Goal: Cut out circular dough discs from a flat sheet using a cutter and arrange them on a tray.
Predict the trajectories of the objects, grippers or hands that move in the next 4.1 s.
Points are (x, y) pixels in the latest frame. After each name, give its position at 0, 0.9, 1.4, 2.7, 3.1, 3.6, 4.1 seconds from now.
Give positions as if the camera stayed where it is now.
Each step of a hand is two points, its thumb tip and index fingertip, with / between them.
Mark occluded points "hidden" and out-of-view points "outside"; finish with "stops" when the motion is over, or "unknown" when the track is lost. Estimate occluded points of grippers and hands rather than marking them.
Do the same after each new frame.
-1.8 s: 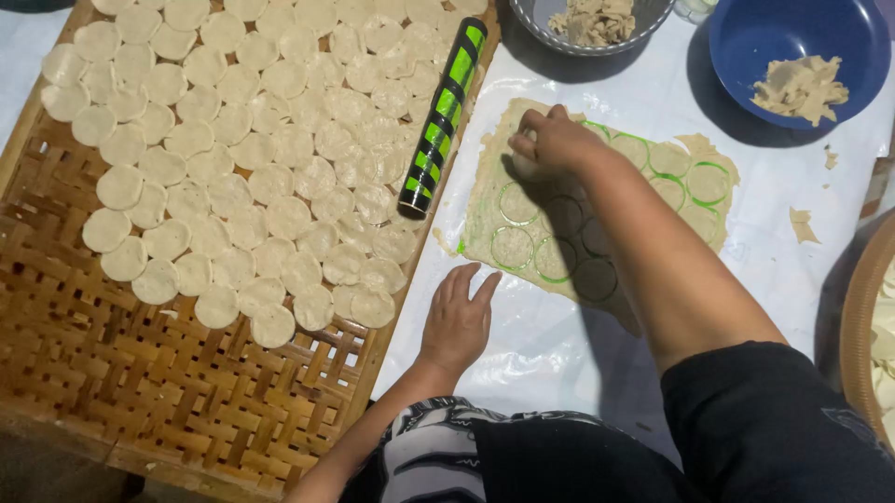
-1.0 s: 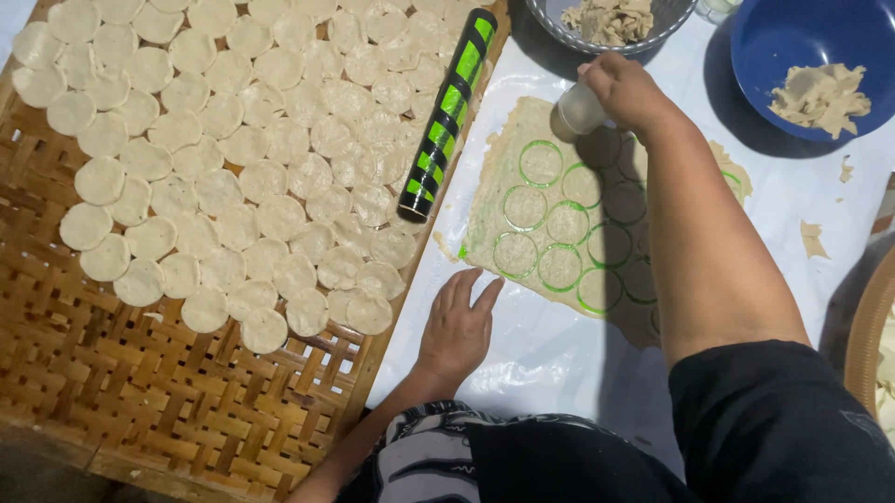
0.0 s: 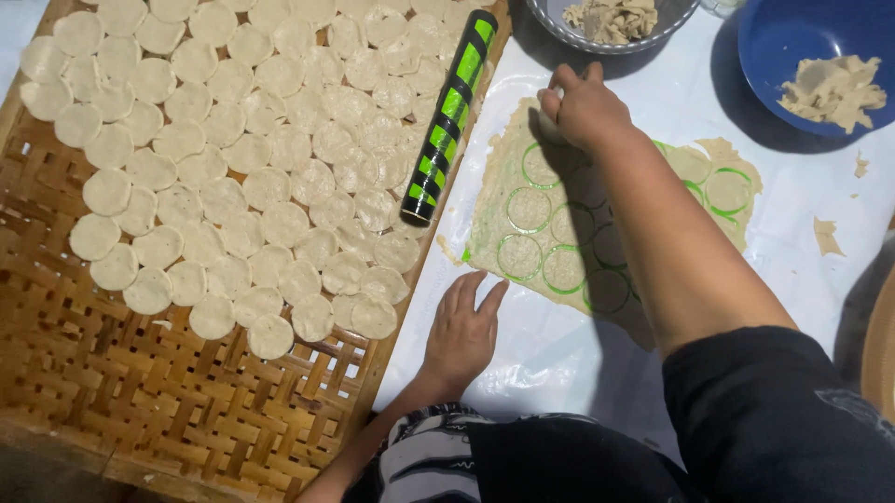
translucent round cutter cup: (550, 126) (777, 296) hidden (847, 239) stops
yellow spatula: hidden (716, 423) (716, 423) (743, 363) (772, 304) (746, 324) (851, 246)
crumpled dough scrap: hidden hidden hidden (734, 300) (734, 300) (736, 288) (825, 222)
right hand: (543, 94)/(555, 84) (782, 291)/(812, 264) (790, 293)/(808, 272) (744, 394)/(755, 353) (753, 338)/(768, 308) (743, 352)/(751, 324) (839, 266)/(852, 235)

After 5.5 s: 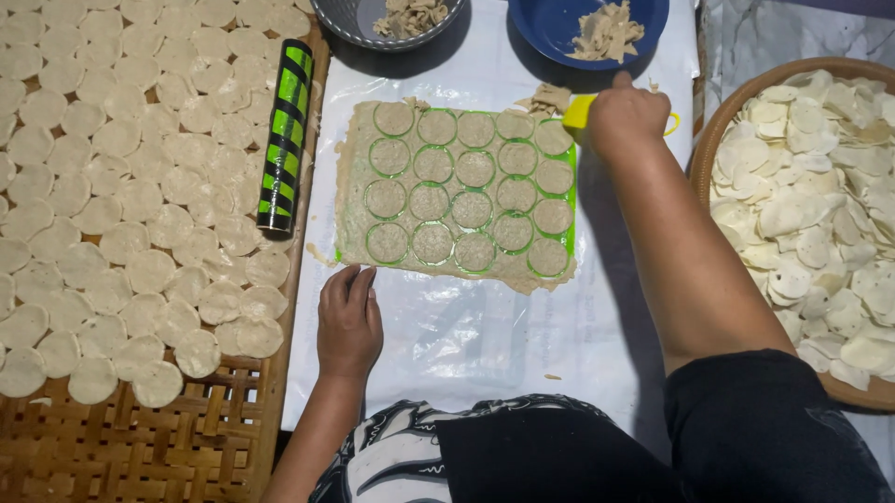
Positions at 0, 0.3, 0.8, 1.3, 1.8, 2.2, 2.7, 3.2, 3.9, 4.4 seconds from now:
yellow spatula: (586, 113) (604, 139) (599, 276) (550, 300) (538, 278) (544, 281) (590, 284) (585, 269) (508, 300) (463, 332)
round dough disc: (547, 257) (547, 257) (547, 257) (547, 257) (547, 257) (547, 257) (547, 257) (547, 257) (468, 288) (426, 322)
folded dough strip: hidden (528, 278) (528, 278) (516, 272) (496, 266) (468, 301) stops
left hand: (371, 293)/(371, 270) (369, 291)/(368, 267) (372, 287)/(370, 263) (373, 287)/(369, 264) (375, 287)/(367, 263) (376, 288)/(367, 263) (376, 287)/(368, 263) (375, 286)/(366, 263) (388, 275)/(419, 270) (418, 312)/(420, 304)
right hand: (600, 114)/(592, 110) (618, 164)/(630, 158) (612, 294)/(613, 290) (563, 316)/(560, 320) (542, 296)/(542, 306) (547, 296)/(548, 304) (595, 310)/(599, 286) (594, 292)/(593, 269) (530, 316)/(521, 289) (495, 348)/(466, 326)

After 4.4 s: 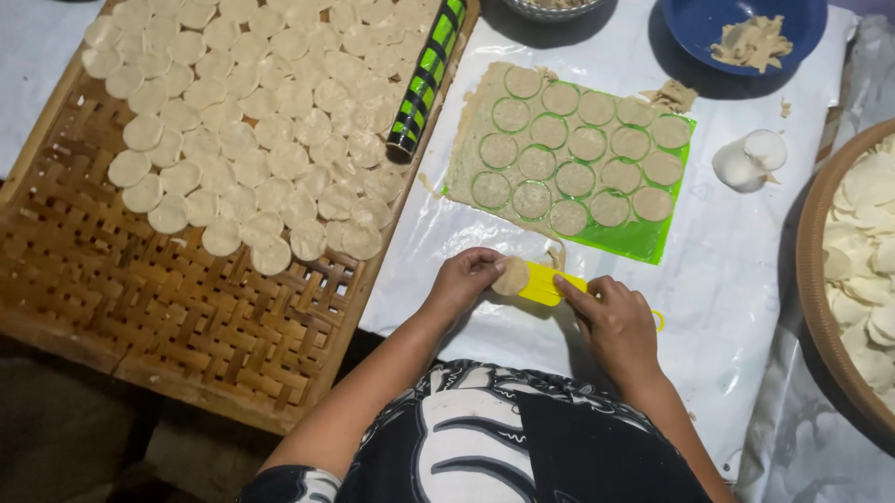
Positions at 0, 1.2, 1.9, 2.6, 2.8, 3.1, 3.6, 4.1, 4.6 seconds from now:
yellow spatula: (548, 286) (475, 288) (654, 260) (676, 236) (685, 225) (522, 257) (424, 276) (433, 274) (563, 237)
round dough disc: (510, 275) (321, 257) stops
round dough disc: (652, 204) (652, 204) (652, 204) (661, 206) (672, 193) (481, 246) (372, 280) (266, 277) (280, 273)
left hand: (502, 267)/(504, 262) (321, 259)/(316, 241) (416, 295)/(416, 263) (419, 296)/(413, 260) (410, 283)/(402, 251) (413, 249)/(432, 240) (379, 263)/(379, 258) (276, 264)/(277, 257) (286, 271)/(261, 244)
right hand: (574, 310)/(555, 280) (495, 311)/(487, 286) (656, 281)/(665, 265) (680, 251)/(687, 240) (684, 250)/(695, 233) (543, 278)/(536, 249) (452, 297)/(430, 276) (458, 298)/(440, 274) (577, 269)/(574, 245)

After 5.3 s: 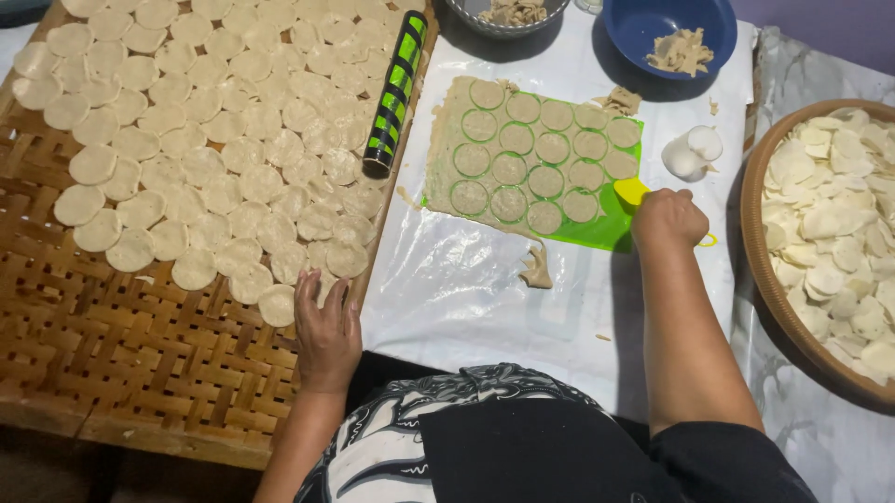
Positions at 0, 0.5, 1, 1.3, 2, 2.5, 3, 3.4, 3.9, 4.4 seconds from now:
yellow spatula: (635, 194) (647, 176) (439, 262) (408, 273) (418, 271) (636, 185) (646, 146) (651, 130) (609, 135) (386, 284)
round dough disc: (621, 165) (632, 146) (397, 266) (367, 279) (245, 300) stops
round dough disc: (622, 133) (622, 133) (622, 133) (622, 133) (622, 133) (622, 133) (622, 133) (635, 103) (589, 106) (336, 285)
left hand: (349, 302)/(343, 280) (345, 301)/(336, 279) (367, 257)/(399, 254) (365, 271)/(365, 264) (226, 300)/(223, 292) (295, 296)/(250, 270) (357, 302)/(332, 271) (354, 301)/(329, 270) (360, 286)/(340, 256) (307, 261)/(350, 267)
right hand: (653, 204)/(652, 204) (649, 202)/(657, 184) (468, 278)/(447, 256) (438, 288)/(414, 274) (446, 289)/(431, 270) (646, 204)/(647, 189) (661, 159)/(669, 154) (653, 148)/(660, 139) (620, 164)/(625, 140) (417, 300)/(391, 278)

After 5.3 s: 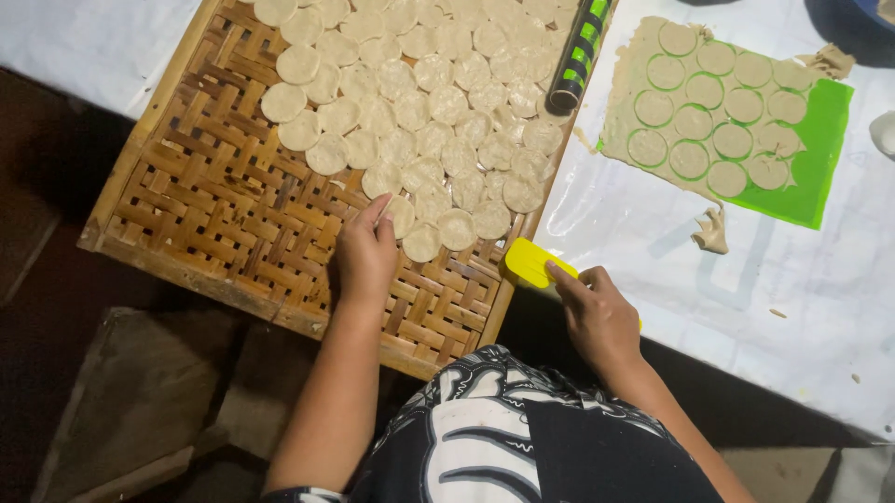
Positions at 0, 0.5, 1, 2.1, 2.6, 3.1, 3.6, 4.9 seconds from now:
yellow spatula: (537, 265) (588, 257) (843, 250) outside (835, 166) (835, 176) outside (873, 225)
green mat with dough sheet: (724, 122) (724, 122) (724, 122) (724, 122) (724, 122) (711, 127) (727, 109) (723, 165)
round dough disc: (787, 106) (787, 106) (787, 106) (787, 106) (787, 106) (787, 106) (783, 110) (780, 158)
left hand: (388, 215)/(386, 197) (390, 234)/(385, 200) (459, 239)/(441, 201) (581, 199)/(571, 185) (584, 178)/(573, 172) (595, 194)/(600, 201) (589, 169)/(596, 175) (571, 191)/(568, 189)
right hand: (562, 296)/(548, 267) (603, 292)/(595, 262) (805, 258)/(791, 267) (848, 86)/(855, 94) (833, 193)/(844, 205) (816, 190)/(807, 204) (849, 164)/(844, 165) (820, 242)/(810, 242)

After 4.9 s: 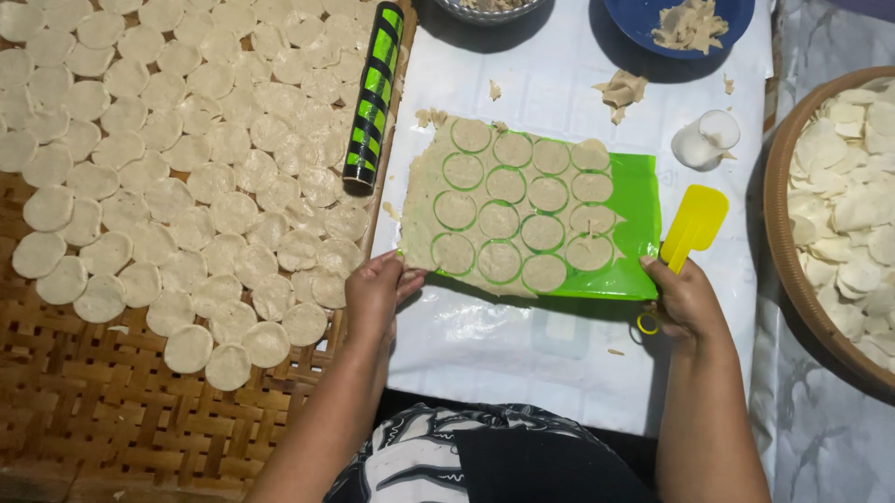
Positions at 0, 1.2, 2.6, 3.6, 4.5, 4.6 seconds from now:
yellow spatula: (687, 238) (611, 301) (430, 338) (356, 350) (608, 254) (607, 250)
green mat with dough sheet: (531, 211) (499, 293) stops
round dough disc: (592, 187) (564, 256) (406, 320) (188, 382) (185, 368) (185, 368)
left hand: (399, 259)/(404, 252) (365, 334)/(369, 317) (365, 317)/(391, 317) (170, 376)/(164, 371) (190, 382)/(174, 364) (197, 389)/(179, 369)
right hand: (646, 261)/(640, 259) (623, 323)/(627, 300) (453, 354)/(443, 327) (379, 372)/(371, 348) (616, 268)/(622, 256) (621, 262)/(626, 256)

